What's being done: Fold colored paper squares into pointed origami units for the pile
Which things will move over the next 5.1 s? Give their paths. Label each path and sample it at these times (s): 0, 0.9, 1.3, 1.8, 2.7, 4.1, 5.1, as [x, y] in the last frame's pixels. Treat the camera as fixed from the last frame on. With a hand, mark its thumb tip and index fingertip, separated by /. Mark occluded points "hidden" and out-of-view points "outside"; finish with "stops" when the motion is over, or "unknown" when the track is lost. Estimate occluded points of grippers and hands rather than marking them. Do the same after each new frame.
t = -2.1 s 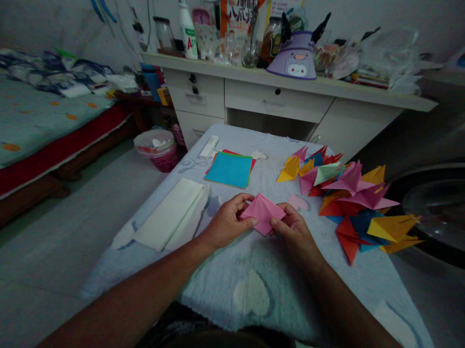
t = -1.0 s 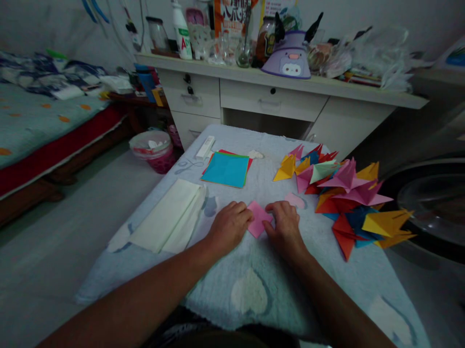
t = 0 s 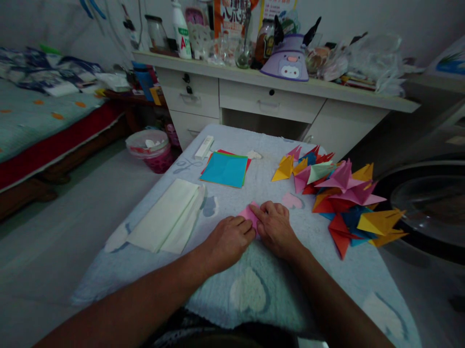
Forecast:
left hand: [248, 238]/[252, 237] [254, 233]/[253, 232] [253, 230]/[256, 229] [240, 216]/[237, 213] [252, 231]/[245, 208] [249, 225]/[244, 212] [249, 219]/[255, 208]
right hand: [259, 222]/[250, 206] [269, 215]/[271, 195] [254, 225]/[264, 196] [255, 225]/[264, 196] [260, 221]/[265, 193] [259, 224]/[264, 203] [265, 217]/[266, 217]

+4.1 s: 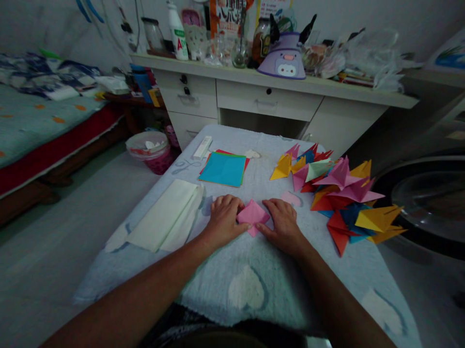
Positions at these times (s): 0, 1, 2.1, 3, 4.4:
pink origami paper: [253, 216] [257, 211] [259, 210] [250, 201] [251, 204]
left hand: [248, 224]/[242, 211] [247, 217]/[252, 207] [247, 218]/[255, 212] [248, 214]/[251, 204] [246, 217]/[254, 199]
right hand: [257, 223]/[262, 202] [263, 215]/[264, 216] [263, 215]/[265, 209] unknown

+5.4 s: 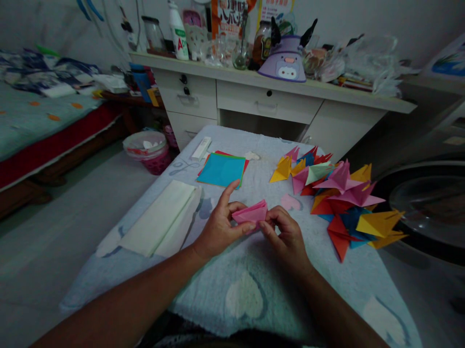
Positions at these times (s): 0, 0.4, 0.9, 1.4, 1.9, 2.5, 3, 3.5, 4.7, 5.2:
pink origami paper: [251, 214] [252, 215] [252, 214] [253, 216] [254, 214] [244, 204] stops
left hand: [254, 225]/[241, 185] [253, 222]/[252, 211] [250, 221]/[249, 207] [252, 225]/[250, 211] [250, 225]/[257, 224] [247, 211]/[241, 210] [246, 209]/[241, 208] [249, 212]/[244, 208] [246, 210]/[243, 207] [247, 211]/[244, 212]
right hand: [261, 222]/[263, 227] [263, 222]/[269, 206] [264, 226]/[265, 206] [264, 228]/[264, 221] [264, 227]/[261, 218] [269, 227]/[266, 206] [268, 229]/[265, 204] [266, 230]/[263, 204] stops

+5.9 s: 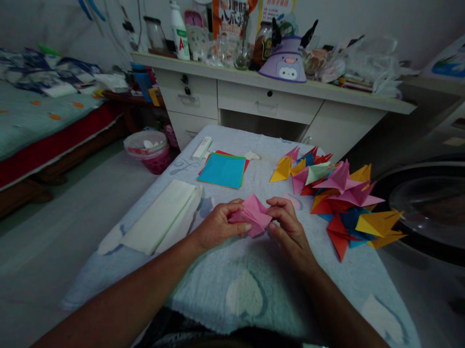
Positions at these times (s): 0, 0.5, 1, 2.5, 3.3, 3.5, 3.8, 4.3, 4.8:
left hand: [254, 228]/[253, 224] [252, 225]/[253, 220] [252, 221]/[251, 219] [250, 224]/[243, 185] [258, 229]/[259, 225] [255, 221]/[257, 218] [248, 219]/[256, 217] [259, 232]/[257, 210] [251, 219]/[250, 204]
right hand: [270, 224]/[264, 220] [267, 221]/[271, 213] [267, 223]/[262, 215] [258, 224]/[259, 217] [268, 217]/[269, 218] [271, 213]/[271, 212] [268, 220]/[261, 223] [264, 220]/[263, 221] [260, 222]/[261, 225]

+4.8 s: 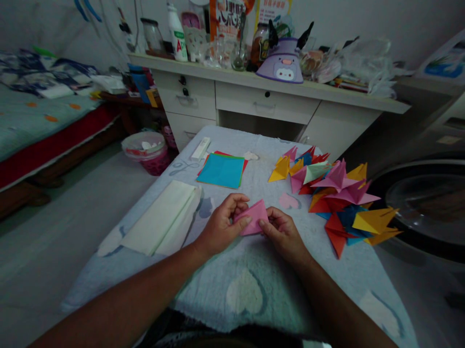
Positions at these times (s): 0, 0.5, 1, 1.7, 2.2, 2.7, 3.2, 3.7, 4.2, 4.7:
pink origami paper: [253, 217] [256, 215] [249, 202] [246, 200] [246, 204] [246, 208] [249, 211] [252, 208] [254, 213] [254, 222]
left hand: [250, 219]/[249, 204] [250, 221]/[253, 217] [250, 215]/[249, 210] [248, 211]/[246, 206] [245, 214]/[248, 201] [247, 214]/[249, 196] [250, 220]/[248, 199] [254, 225]/[254, 208] [251, 224]/[254, 213] [254, 227]/[250, 230]
right hand: [259, 221]/[260, 224] [261, 219]/[263, 218] [270, 217]/[273, 205] [264, 225]/[261, 203] [263, 229]/[259, 204] [260, 231]/[255, 208] [261, 226]/[251, 214] [262, 222]/[254, 218] [259, 224]/[265, 201] [260, 221]/[259, 225]

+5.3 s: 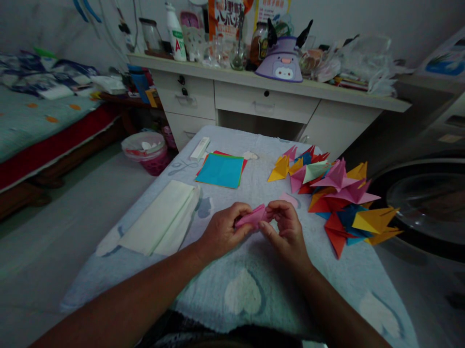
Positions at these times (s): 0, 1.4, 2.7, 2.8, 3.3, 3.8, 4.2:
pink origami paper: [252, 217] [254, 217] [248, 204] [246, 201] stops
left hand: [252, 225]/[253, 216] [252, 225]/[254, 218] [249, 214]/[248, 213] [247, 211]/[245, 210] [246, 210]/[243, 210] [249, 215]/[246, 215] [246, 217]/[251, 212]
right hand: [262, 222]/[268, 207] [265, 223]/[267, 220] [271, 220]/[273, 209] [269, 221]/[267, 213] [265, 225]/[260, 204] [262, 228]/[257, 206] [259, 229]/[256, 205]

